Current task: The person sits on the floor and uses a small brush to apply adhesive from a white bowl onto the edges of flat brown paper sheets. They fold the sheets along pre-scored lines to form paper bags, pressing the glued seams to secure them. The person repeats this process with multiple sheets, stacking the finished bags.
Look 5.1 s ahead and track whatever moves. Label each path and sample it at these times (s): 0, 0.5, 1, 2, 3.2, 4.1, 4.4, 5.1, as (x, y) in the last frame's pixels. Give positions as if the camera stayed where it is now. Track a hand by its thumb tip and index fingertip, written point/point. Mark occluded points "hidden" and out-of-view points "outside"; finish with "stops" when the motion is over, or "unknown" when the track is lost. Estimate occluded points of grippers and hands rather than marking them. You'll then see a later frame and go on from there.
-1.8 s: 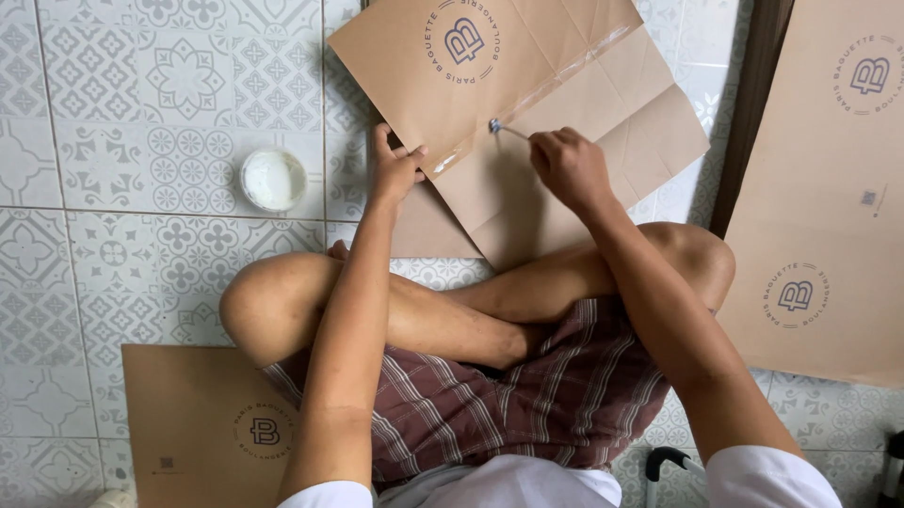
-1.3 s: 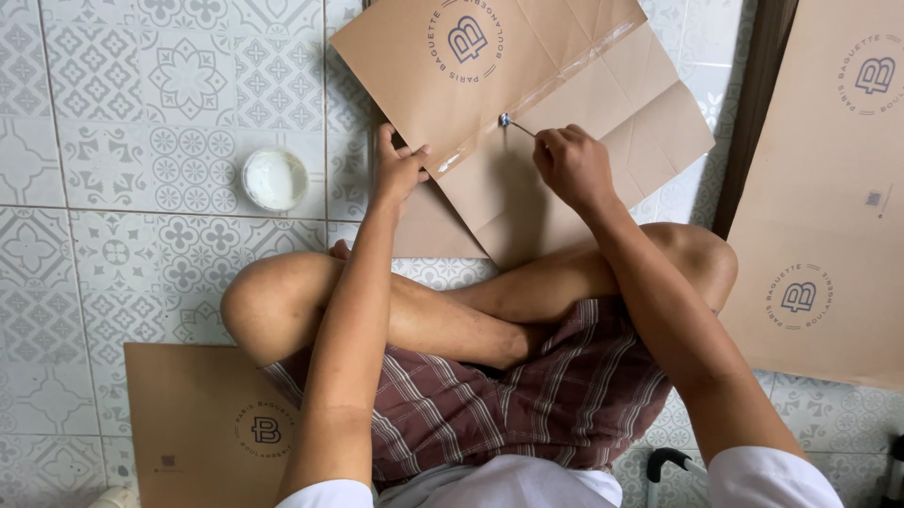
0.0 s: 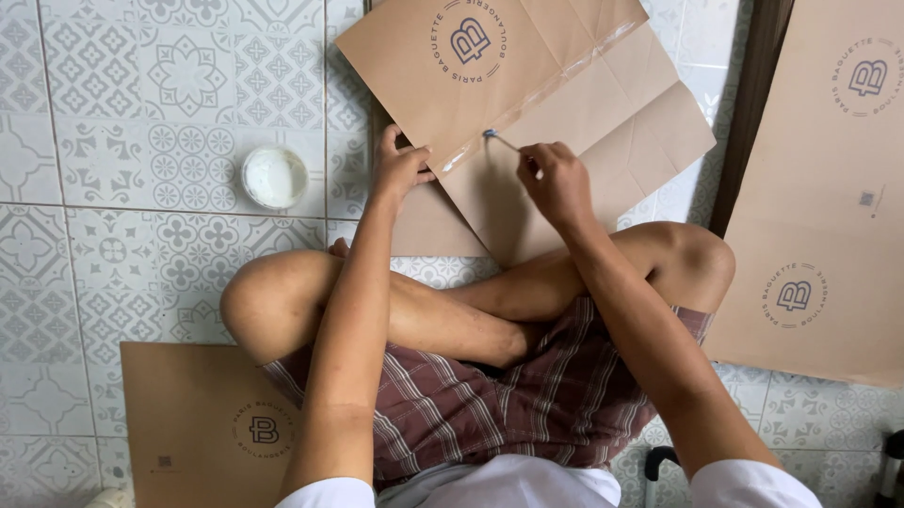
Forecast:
brown paper bag sheet with logo: (530, 106) (531, 107) (531, 107) (526, 110) (506, 118) (501, 121) (495, 123) (491, 126)
small blue-headed glue brush: (514, 148) (483, 171) (475, 179) (492, 167) (519, 146) (568, 125) (587, 121) (636, 96)
left hand: (432, 147)/(406, 125) (432, 149)/(406, 128) (433, 151)/(410, 127) (431, 151)/(409, 127) (394, 150)/(378, 122) (390, 148)/(370, 119) (382, 145)/(359, 113) (373, 153)/(367, 119)
right hand: (525, 162)/(522, 152) (498, 183)/(495, 179) (489, 189)/(488, 189) (507, 180)/(503, 176) (529, 160)/(529, 152) (573, 140)/(574, 138) (597, 135)/(594, 133) (654, 109)/(643, 111)

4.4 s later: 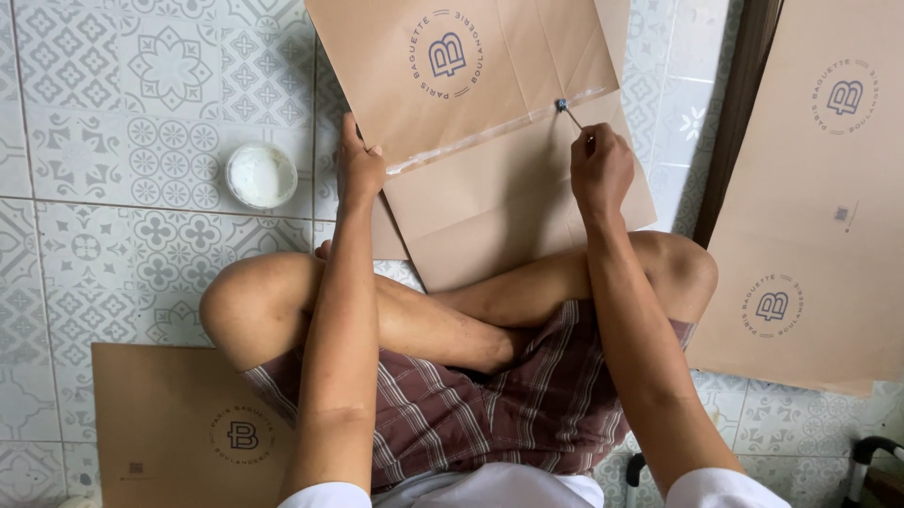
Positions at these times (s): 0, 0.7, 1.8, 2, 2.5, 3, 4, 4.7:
small blue-headed glue brush: (579, 126) (627, 102) (614, 118) (616, 118) (626, 112) (611, 116) stops
right hand: (588, 139)/(586, 137) (644, 116)/(634, 117) (622, 133)/(617, 142) (625, 133)/(620, 143) (633, 124)/(628, 133) (619, 128)/(616, 137) (624, 128)/(618, 128) (615, 127)/(611, 124)

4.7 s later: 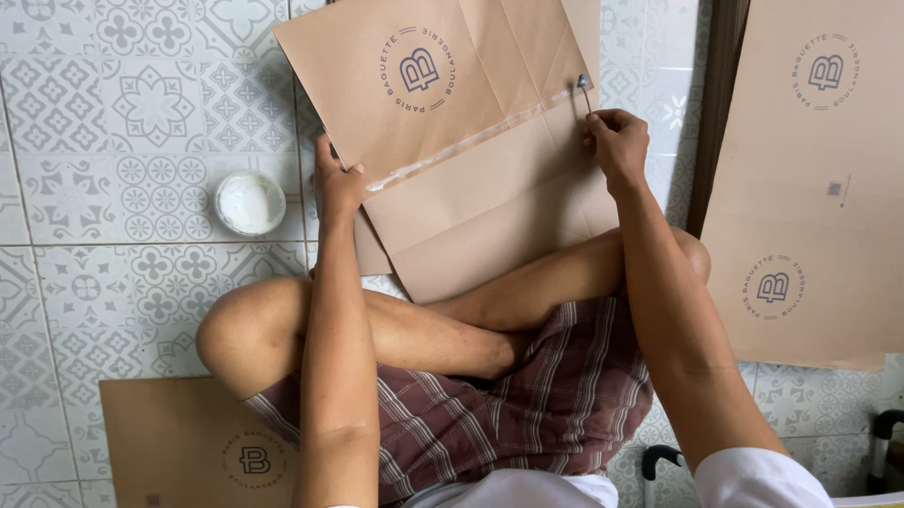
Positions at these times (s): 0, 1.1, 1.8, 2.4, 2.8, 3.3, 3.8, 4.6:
right hand: (593, 121)/(589, 118) (598, 122)/(600, 125) (602, 119)/(599, 124) (610, 109)/(608, 114) (617, 113)/(613, 116) (596, 119)/(592, 124) (602, 113)/(602, 115) (591, 114)/(590, 119)

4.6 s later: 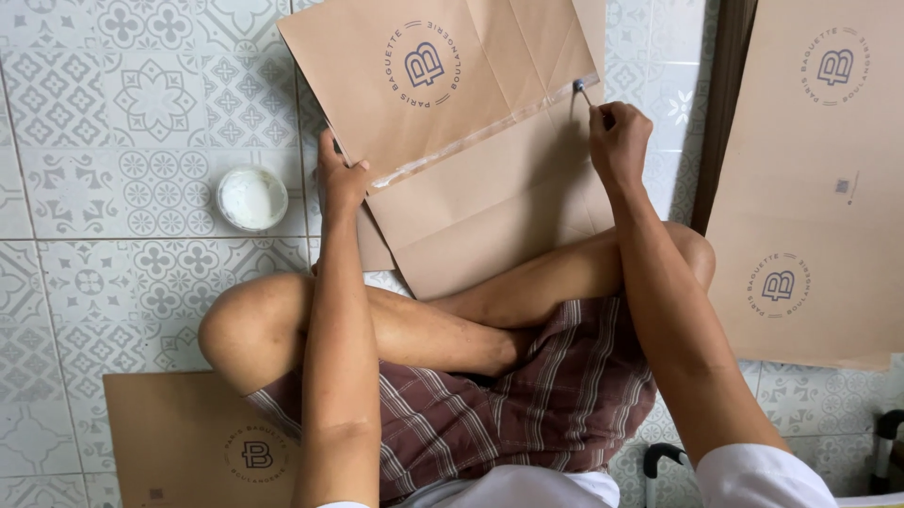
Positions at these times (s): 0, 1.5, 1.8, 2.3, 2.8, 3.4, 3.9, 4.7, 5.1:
brown paper bag sheet with logo: (472, 131) (485, 104) (498, 100) (508, 102) stops
small blue-headed glue brush: (592, 107) (574, 101) (469, 172) (462, 183) (450, 196) (452, 191) (443, 201) (451, 193) (454, 188)
left hand: (364, 159)/(338, 127) (389, 151)/(354, 124) (407, 159)/(371, 136) (412, 162)/(373, 136) (413, 160)/(369, 134) stops
right hand: (597, 112)/(595, 117) (580, 110)/(580, 114) (474, 180)/(475, 176) (469, 190)/(468, 191) (456, 205)/(454, 202) (458, 195)/(456, 195) (448, 206)/(447, 206) (456, 199)/(456, 198) (459, 193)/(459, 191)

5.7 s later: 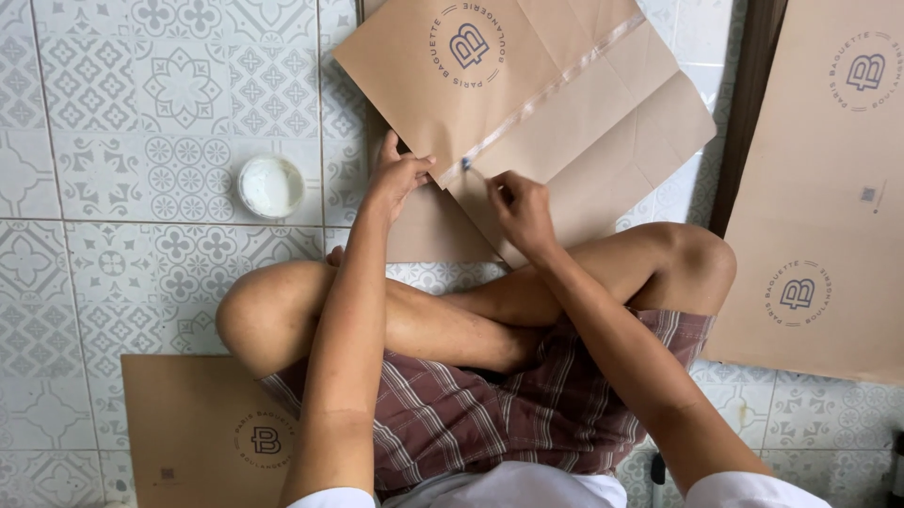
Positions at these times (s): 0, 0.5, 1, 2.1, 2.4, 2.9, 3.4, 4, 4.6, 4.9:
brown paper bag sheet with logo: (530, 103) (531, 102) (527, 103) (517, 113) (515, 112) (515, 115) (517, 115) (504, 116) (492, 119) (492, 122)
small blue-headed glue brush: (487, 181) (461, 203) (460, 197) (482, 170) (506, 152) (477, 176) (495, 159) (580, 104) (596, 107) (541, 131)
left hand: (435, 158)/(388, 128) (437, 157)/(391, 125) (434, 157)/(390, 127) (411, 158)/(382, 125) (410, 157)/(379, 124) (411, 157)/(379, 126) (407, 160)/(377, 128) (394, 145)/(359, 102) (377, 147)/(342, 104) (376, 148)/(343, 106)
right hand: (490, 187)/(489, 186) (467, 208)/(465, 208) (466, 202)/(465, 201) (489, 175)/(485, 178) (508, 158)/(505, 156) (484, 185)/(479, 183) (504, 173)/(499, 166) (588, 107)/(585, 113) (603, 107)/(597, 115) (551, 134)/(547, 136)

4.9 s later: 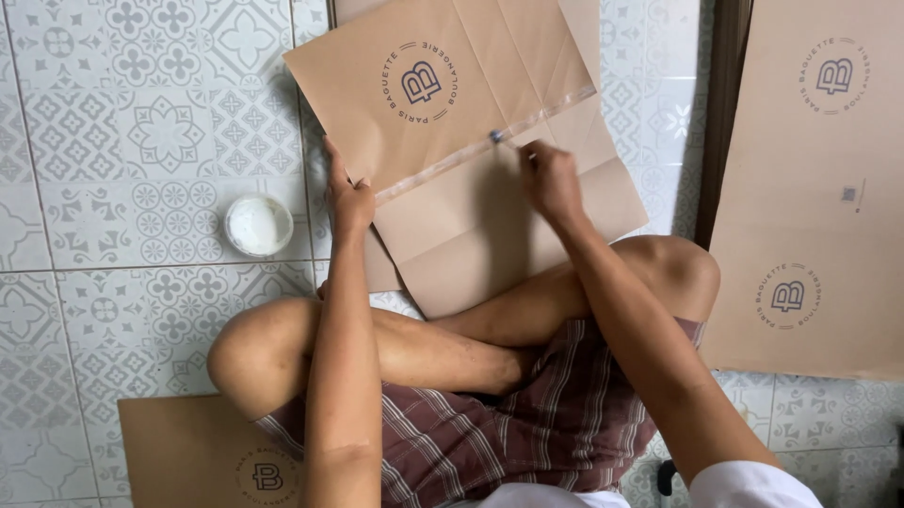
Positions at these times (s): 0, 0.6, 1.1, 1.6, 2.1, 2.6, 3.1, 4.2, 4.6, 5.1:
brown paper bag sheet with logo: (472, 143) (471, 140) (468, 145) (468, 145) (473, 144) (486, 146) (487, 146) (499, 138) (513, 123) (515, 129)
small blue-headed glue brush: (520, 150) (558, 130) (584, 118) (595, 113) (605, 108) (619, 118) (619, 115) (517, 153) (475, 182) (457, 207)
left hand: (359, 175)/(324, 137) (362, 175)/(325, 136) (360, 176)/(323, 138) (360, 177)/(323, 138) (368, 175)/(328, 132) (384, 174)/(343, 129) (385, 176)/(344, 131) (392, 170)/(352, 138) (413, 174)/(373, 143) (414, 180)/(375, 151)
right hand: (530, 152)/(526, 153) (560, 137)/(557, 137) (589, 121)/(587, 126) (599, 116)/(599, 123) (609, 110)/(606, 117) (625, 122)/(622, 128) (625, 118)/(621, 124) (523, 154)/(526, 159) (482, 186)/(484, 191) (462, 216)/(461, 217)

